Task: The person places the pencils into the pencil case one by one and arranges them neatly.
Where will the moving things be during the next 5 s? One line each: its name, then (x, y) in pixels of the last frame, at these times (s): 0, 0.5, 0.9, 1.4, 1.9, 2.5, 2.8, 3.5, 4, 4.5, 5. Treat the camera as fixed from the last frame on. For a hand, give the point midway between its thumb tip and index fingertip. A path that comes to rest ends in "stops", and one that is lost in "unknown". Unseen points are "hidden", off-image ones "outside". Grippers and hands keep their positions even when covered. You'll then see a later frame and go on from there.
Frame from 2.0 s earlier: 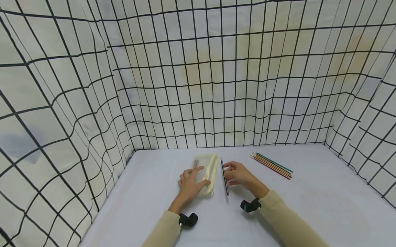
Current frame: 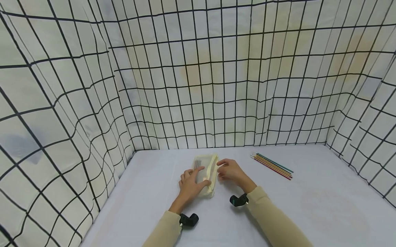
red pencil: (272, 168) (272, 168) (272, 168) (272, 168) (272, 168) (272, 168) (272, 168) (268, 169) (267, 167) (267, 165) (261, 163)
right hand: (210, 167) (222, 162) (233, 160) (244, 159) (253, 160) (257, 163) (259, 164) (259, 167) (258, 166) (255, 161) (250, 157)

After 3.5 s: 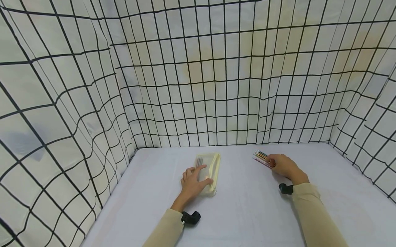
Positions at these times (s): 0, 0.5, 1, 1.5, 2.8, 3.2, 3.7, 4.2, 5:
red pencil: (271, 168) (270, 166) (270, 164) (264, 162) (243, 164) (236, 169) (227, 173) (220, 174) (214, 175)
right hand: (261, 166) (260, 165) (257, 160) (253, 156) (235, 159) (227, 163) (219, 168) (213, 168) (208, 166)

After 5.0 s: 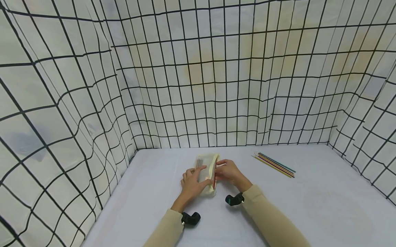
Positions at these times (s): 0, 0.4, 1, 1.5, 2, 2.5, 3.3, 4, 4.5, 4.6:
right hand: (207, 167) (209, 167) (223, 158) (238, 157) (248, 157) (255, 160) (260, 162) (261, 165) stops

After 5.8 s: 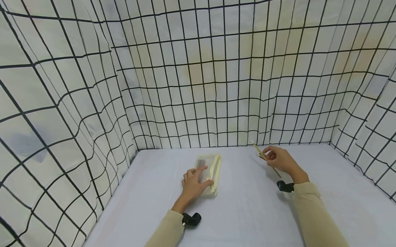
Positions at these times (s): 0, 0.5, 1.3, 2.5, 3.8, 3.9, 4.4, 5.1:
yellow pencil: (267, 159) (262, 159) (248, 161) (229, 172) (214, 174) (214, 175) hidden hidden
right hand: (257, 157) (252, 155) (239, 155) (221, 168) (208, 169) (207, 169) (210, 167) (223, 158)

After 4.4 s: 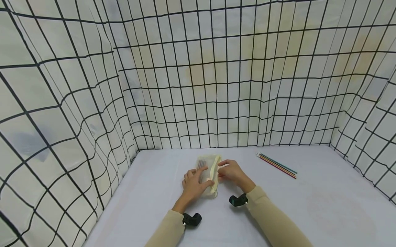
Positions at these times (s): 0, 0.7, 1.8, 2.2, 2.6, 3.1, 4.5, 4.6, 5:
red pencil: (277, 167) (277, 167) (277, 167) (277, 167) (277, 167) (278, 167) (275, 166) (273, 164) (270, 163)
right hand: (210, 168) (224, 159) (257, 159) (262, 161) (266, 163) (267, 166) (263, 164) (262, 163) (259, 161)

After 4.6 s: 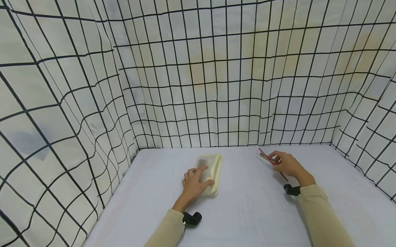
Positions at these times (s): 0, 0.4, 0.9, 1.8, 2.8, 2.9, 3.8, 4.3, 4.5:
red pencil: (273, 163) (269, 162) (263, 163) (250, 163) (235, 171) (233, 172) (221, 174) (216, 175) (215, 176)
right hand: (262, 163) (259, 161) (253, 160) (242, 160) (227, 168) (226, 169) (213, 170) (208, 169) (208, 170)

